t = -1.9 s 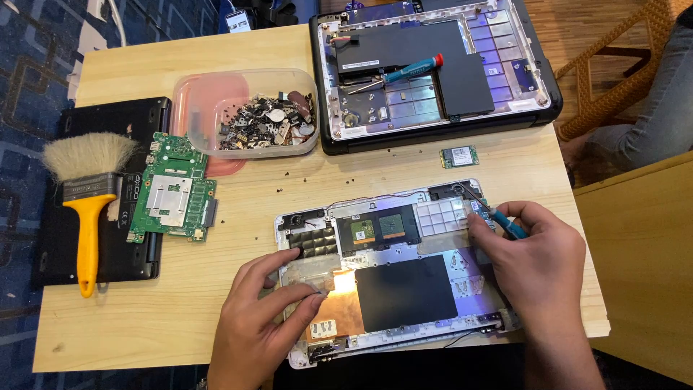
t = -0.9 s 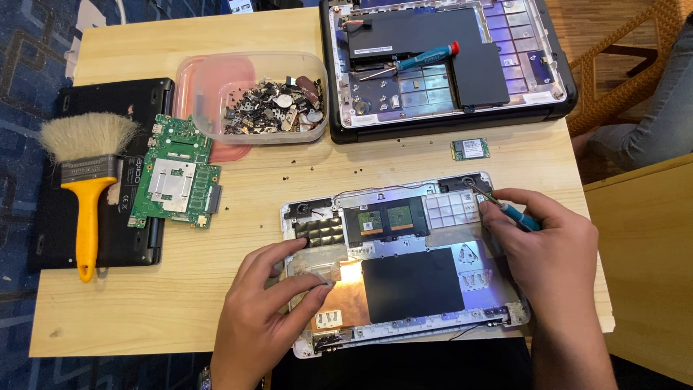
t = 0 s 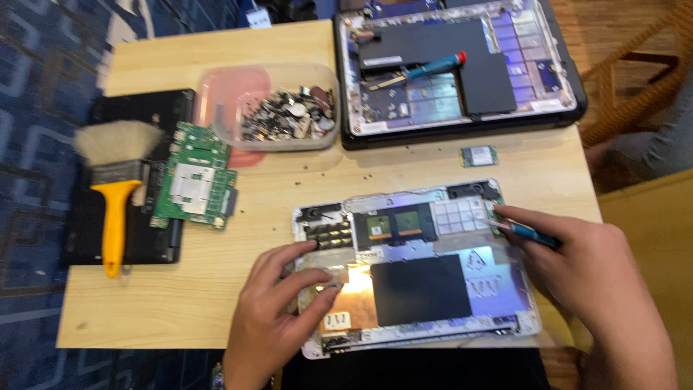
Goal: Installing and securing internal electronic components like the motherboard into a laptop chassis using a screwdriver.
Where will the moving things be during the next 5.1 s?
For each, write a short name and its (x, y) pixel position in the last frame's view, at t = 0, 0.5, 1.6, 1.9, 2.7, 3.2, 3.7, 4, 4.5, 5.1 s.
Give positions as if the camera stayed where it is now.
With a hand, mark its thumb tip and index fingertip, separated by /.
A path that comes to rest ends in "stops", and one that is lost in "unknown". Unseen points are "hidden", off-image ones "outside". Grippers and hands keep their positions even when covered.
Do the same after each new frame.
teal precision screwdriver with red cap: (525, 232) (573, 239) (592, 231) (593, 223) (495, 345) (536, 353) (601, 312) (592, 299) (610, 289) (598, 249)
left hand: (334, 291)/(331, 277) (338, 313)/(331, 297) (259, 247)/(262, 249) (373, 355)/(381, 359) (393, 309)/(402, 313) (424, 335)/(433, 329) (518, 333)/(505, 312) (514, 318)/(504, 301) (518, 317)/(493, 268) (489, 330)/(492, 311)
right hand: (527, 243)/(505, 211) (539, 218)/(547, 203) (569, 233)/(577, 216) (599, 230)/(610, 221) (498, 340)/(497, 336) (542, 356)/(552, 332) (626, 325)/(630, 283) (607, 305)/(607, 273) (631, 296)/(628, 264) (604, 246)/(634, 208)

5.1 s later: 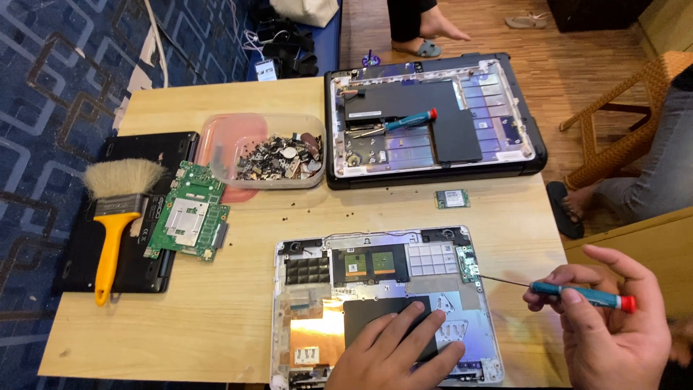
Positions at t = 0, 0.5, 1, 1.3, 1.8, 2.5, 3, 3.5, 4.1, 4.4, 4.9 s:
teal precision screwdriver with red cap: (561, 290) (529, 275) (520, 270) (514, 262) (478, 248) (482, 242) (483, 246) (482, 252) (487, 258) (479, 247) (460, 255)
white open laptop chassis with copper foil: (381, 310) (366, 313) stops
left hand: (454, 368)/(459, 349) outside/(472, 319) (476, 358)/(467, 320) outside/(467, 319) outside/(467, 316) outside/(460, 317) outside/(461, 314) outside/(464, 310) outside/(463, 307) stops
right hand: (566, 288)/(591, 252) (529, 273)/(548, 234) (516, 270)/(530, 231) (486, 260)/(509, 267) (461, 269)/(476, 243) (458, 248)/(497, 242) (473, 259)/(469, 256) (464, 263)/(445, 221) (475, 259)/(452, 227) (472, 256)/(456, 231) (463, 255)/(479, 248)

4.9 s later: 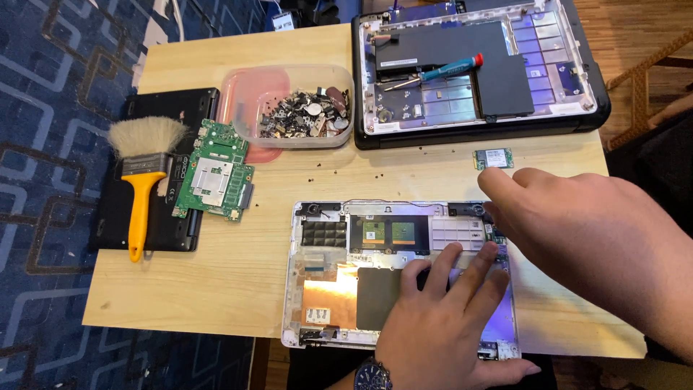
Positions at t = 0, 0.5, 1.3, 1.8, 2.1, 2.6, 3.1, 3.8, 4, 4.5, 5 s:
teal precision screwdriver with red cap: (504, 219) (503, 212) (587, 245) (592, 243) (600, 260) (544, 336) (543, 349) (597, 316) (584, 286) (559, 267) (511, 251)
left hand: (534, 369)/(502, 270) (536, 382)/(503, 275) (302, 177)/(305, 180) (309, 177)/(307, 180) (308, 179)/(311, 183) (437, 293)/(445, 302) (439, 305)/(455, 306) (497, 347)/(471, 278) (518, 352)/(490, 270) (515, 347)/(490, 263) (513, 348)/(487, 264)
right hand: (507, 218)/(526, 211) (493, 224)/(511, 213) (587, 242)/(598, 234) (599, 240)/(606, 232) (604, 253)/(616, 248) (519, 318)/(538, 319) (511, 340)/(538, 338) (555, 309)/(567, 291) (548, 286)/(553, 266) (534, 274)/(535, 256) (499, 253)/(522, 240)

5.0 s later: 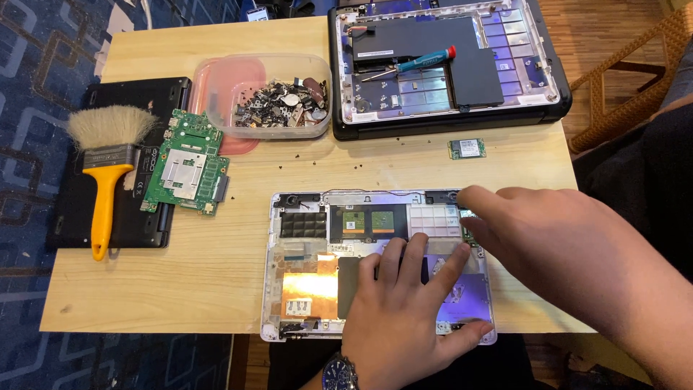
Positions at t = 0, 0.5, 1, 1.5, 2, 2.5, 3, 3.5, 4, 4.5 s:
teal precision screwdriver with red cap: (484, 234) (488, 236) (488, 230) (489, 238) (498, 240) (513, 236) (497, 236) (559, 249) (548, 245) (545, 242)
left hand: (488, 325)/(462, 246) (488, 325)/(463, 245) (490, 322)/(464, 245) (486, 325)/(463, 245) (488, 323)/(464, 247) (482, 328)/(459, 246) (484, 331)/(460, 247) (390, 320)/(377, 270) (290, 265)/(289, 228) (314, 267)/(316, 243)
right hand: (474, 236)/(494, 223) (482, 256)/(458, 205) (481, 243)/(500, 228) (473, 253)/(477, 230) (486, 251)/(483, 232) (493, 247)/(480, 224) (487, 247)/(489, 240) (544, 240)/(550, 233) (536, 239)/(547, 229) (536, 241)/(543, 230)

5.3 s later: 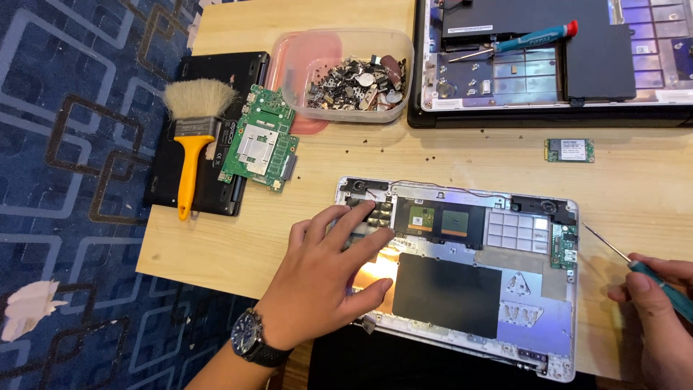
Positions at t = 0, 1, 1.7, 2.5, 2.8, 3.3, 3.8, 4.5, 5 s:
teal precision screwdriver with red cap: (650, 276) (655, 311) (625, 301) (608, 292) (581, 262) (637, 256) (646, 238) (644, 242) (623, 230)
left hand: (387, 283)/(391, 238) (575, 347)/(550, 280) (566, 344)/(542, 281) (567, 347)/(545, 280) stops
right hand: (636, 273)/(645, 262) (610, 296)/(645, 304) (597, 302)/(622, 323) (591, 301)/(620, 318) (575, 270)/(568, 261) (583, 264)/(641, 262) (610, 240)/(633, 247) (610, 247)/(634, 254) (579, 227)/(627, 237)

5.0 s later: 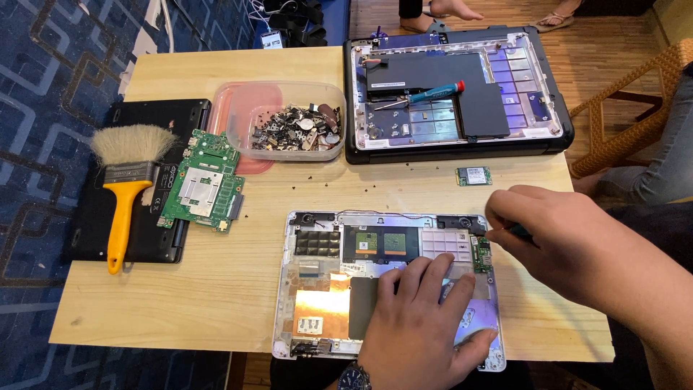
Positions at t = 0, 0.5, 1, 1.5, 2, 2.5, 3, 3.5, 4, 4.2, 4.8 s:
teal precision screwdriver with red cap: (518, 230) (505, 233) (514, 228) (541, 266) (550, 242) (544, 246) (539, 247) (538, 248) (543, 247) (547, 248) (544, 243)
left hand: (491, 334)/(472, 278) (492, 330)/(469, 276) (489, 330)/(469, 275) (485, 337)/(473, 305) (366, 354)/(324, 257) (354, 288)/(325, 216) (356, 282)/(336, 215) (355, 275)/(338, 214) (283, 183)/(286, 184) (291, 185)/(287, 182) (288, 192)/(283, 197)
right hand: (488, 231)/(521, 234) (508, 245)/(485, 221) (490, 236)/(494, 227) (528, 268)/(523, 248) (552, 246)/(548, 228) (543, 253)/(542, 231) (539, 253)/(537, 234) (539, 254)/(536, 235) (545, 252)/(543, 235) (549, 253)/(546, 237) (545, 246)/(544, 231)

